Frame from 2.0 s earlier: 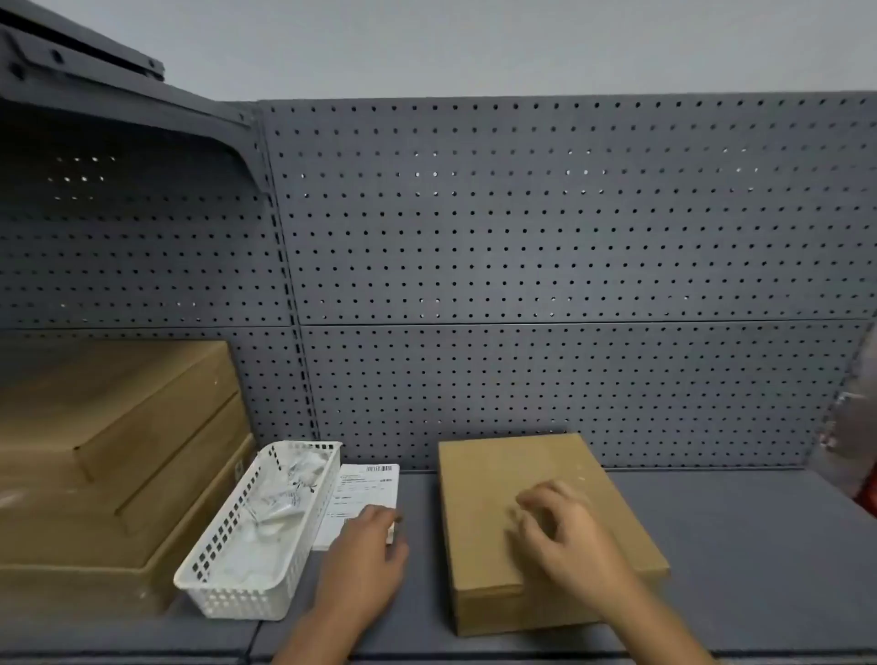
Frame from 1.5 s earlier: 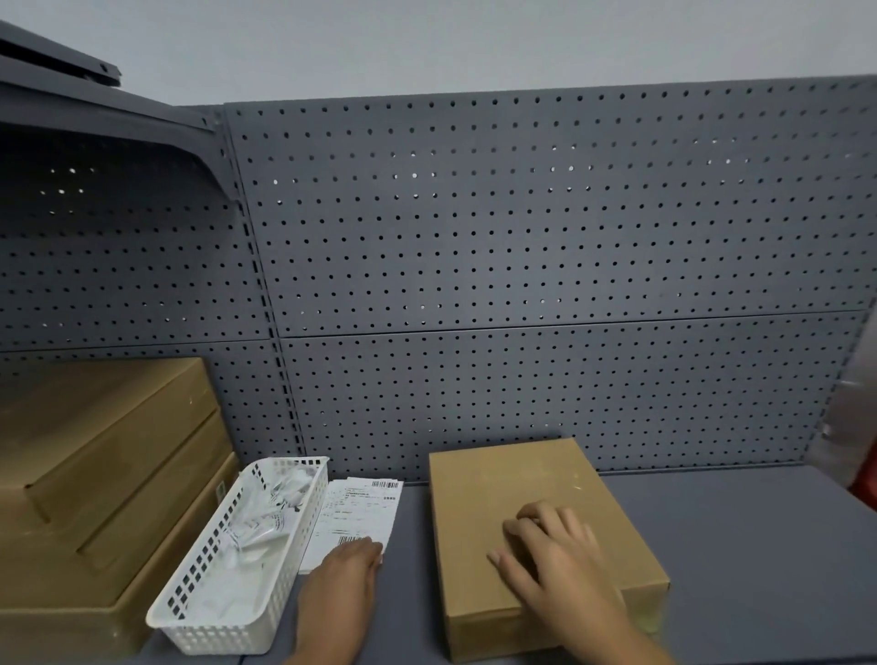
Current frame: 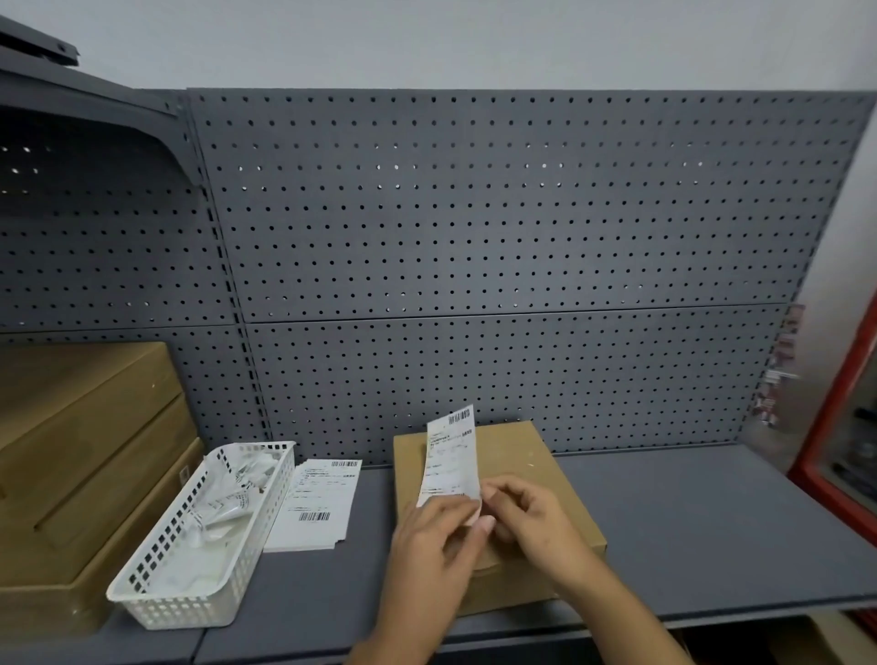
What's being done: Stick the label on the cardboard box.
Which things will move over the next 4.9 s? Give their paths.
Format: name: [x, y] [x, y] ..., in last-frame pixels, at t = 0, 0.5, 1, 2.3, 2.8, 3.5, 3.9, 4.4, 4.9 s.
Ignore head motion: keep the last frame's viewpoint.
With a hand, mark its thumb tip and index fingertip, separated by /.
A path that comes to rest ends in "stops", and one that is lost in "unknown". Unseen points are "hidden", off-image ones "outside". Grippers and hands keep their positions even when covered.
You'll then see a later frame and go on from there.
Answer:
white shipping label: [451, 459] [469, 452] [501, 462] [508, 413] [524, 390] [476, 404] [481, 414] [492, 420] [481, 413]
left hand: [486, 520]/[482, 502] [476, 513]/[475, 492] [477, 519]/[474, 494] [479, 472]/[490, 452] [468, 440]/[490, 419] [489, 468]/[491, 428] stops
right hand: [487, 489]/[470, 494] [468, 498]/[469, 497] [472, 495]/[465, 504] [501, 454]/[497, 463] [495, 460]/[491, 429] [502, 456]/[494, 447] [506, 463]/[500, 453] stops

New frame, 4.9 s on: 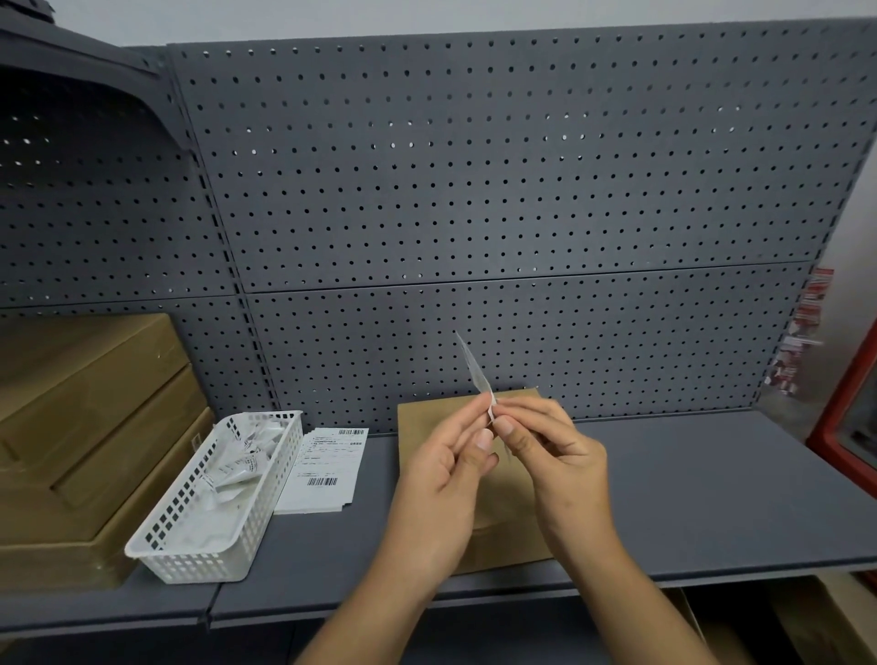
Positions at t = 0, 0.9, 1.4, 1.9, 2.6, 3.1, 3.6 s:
white shipping label: [478, 376] [474, 373] [475, 377] [480, 393] [489, 400] [504, 428] [478, 423]
left hand: [483, 433]/[493, 395] [481, 432]/[486, 391] [482, 432]/[490, 393] [478, 421]/[483, 405] [476, 427]/[475, 412] [498, 426]/[489, 416] [452, 422]/[454, 420]
right hand: [501, 426]/[497, 412] [497, 423]/[493, 412] [494, 423]/[488, 416] [481, 425]/[486, 431] [487, 434]/[492, 438] [496, 423]/[507, 432] [541, 418]/[533, 407]

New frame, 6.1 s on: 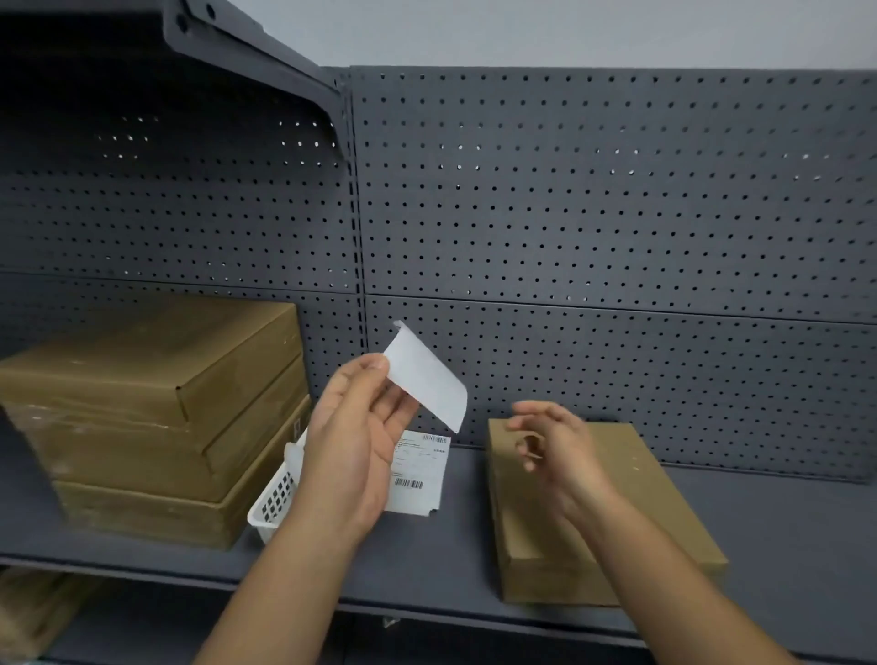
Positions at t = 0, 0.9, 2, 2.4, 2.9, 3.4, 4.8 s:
white shipping label: [426, 377] [657, 442] [592, 467] [590, 470] [592, 469] [592, 472] [578, 480]
left hand: [385, 367]/[387, 364] [710, 496]/[672, 474] [567, 463]/[564, 474] [558, 467]/[555, 480] [559, 468]/[553, 478] [581, 473]/[555, 472] [565, 447]/[531, 439]
right hand: [520, 426]/[506, 413] [671, 428]/[663, 438] [617, 483]/[617, 441] [616, 491]/[614, 444] [609, 507]/[616, 438] [604, 498]/[603, 461] [621, 454]/[613, 455]

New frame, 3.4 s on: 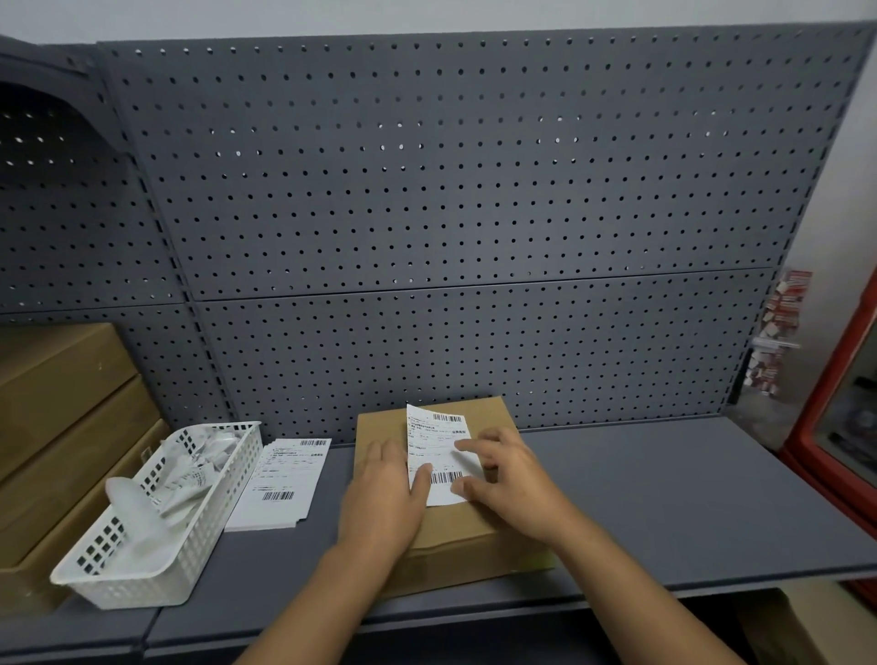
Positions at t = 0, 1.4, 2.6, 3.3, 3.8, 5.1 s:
left hand: [430, 458]/[408, 461] [422, 433]/[394, 429] [435, 456]/[414, 432] [446, 467]/[411, 432] [443, 464]/[409, 402] [415, 438]/[392, 405]
right hand: [452, 479]/[458, 440] [479, 430]/[476, 432] [432, 404]/[435, 405] [437, 401]/[438, 405] [430, 415]/[430, 416] [473, 416]/[476, 413]

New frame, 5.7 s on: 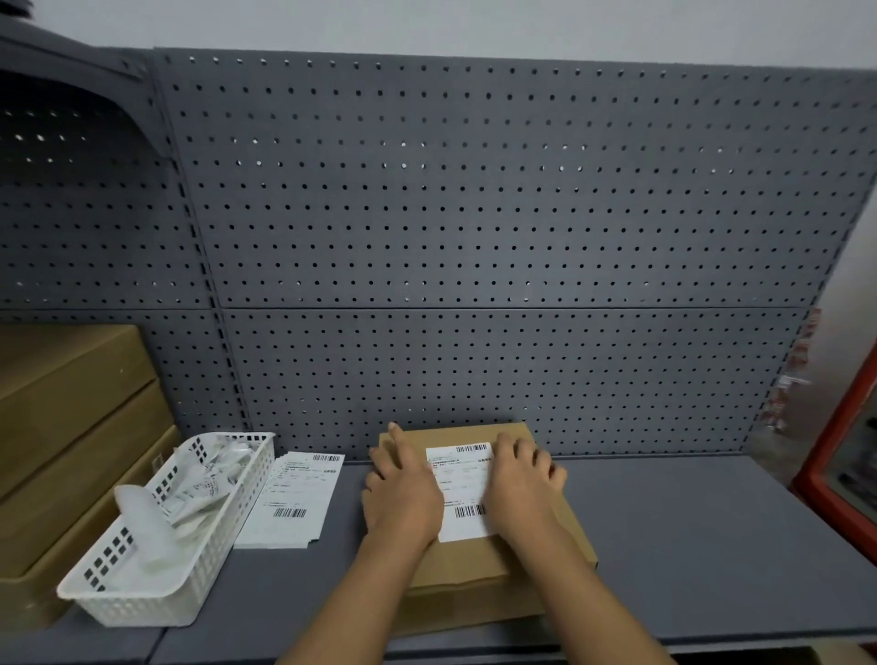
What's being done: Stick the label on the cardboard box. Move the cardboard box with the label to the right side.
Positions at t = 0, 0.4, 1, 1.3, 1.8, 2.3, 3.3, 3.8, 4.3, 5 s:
brown cardboard box: [473, 522] [473, 522] [473, 522] [473, 522] [470, 518] [594, 514] [754, 519] [734, 521] stops
white shipping label: [463, 491] [462, 489] [461, 493] [733, 479] stops
left hand: [424, 462]/[388, 426] [452, 445]/[403, 444] [449, 432]/[400, 440] [428, 430]/[400, 435] [405, 513]/[393, 486] [538, 513]/[518, 485] [697, 509]/[634, 483] [559, 497]/[551, 484] [253, 499]/[249, 494] outside
right hand: [500, 478]/[505, 438] [469, 438]/[500, 436] [470, 429]/[499, 427] [501, 429]/[504, 436] [540, 515]/[547, 496] [696, 518]/[700, 498] [867, 531]/[858, 517] [694, 482]/[684, 458] [372, 460]/[376, 432] outside/[62, 382]

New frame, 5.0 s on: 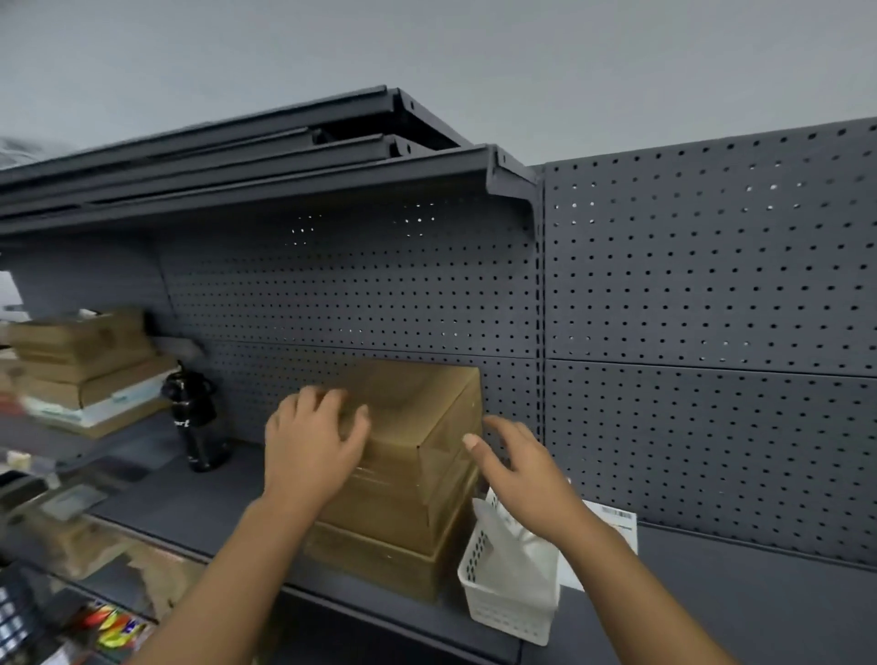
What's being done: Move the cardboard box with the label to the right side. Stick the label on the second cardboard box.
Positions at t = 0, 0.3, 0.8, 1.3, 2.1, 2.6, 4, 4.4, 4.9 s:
brown cardboard box: [397, 414] [380, 411] [434, 413] [779, 516] outside stops
white shipping label: [610, 535] [610, 535] [610, 535] [610, 535] [610, 535] [610, 535] [743, 490] outside outside
left hand: [360, 410]/[343, 407] [319, 407]/[283, 408] [373, 395]/[332, 381] [715, 510]/[620, 453] [809, 646]/[721, 590] [594, 565]/[601, 543] [773, 522]/[784, 545] outside outside
right hand: [469, 434]/[482, 411] [423, 408]/[444, 416] [503, 434]/[491, 442] outside outside outside/[875, 601] outside/[842, 568] outside outside

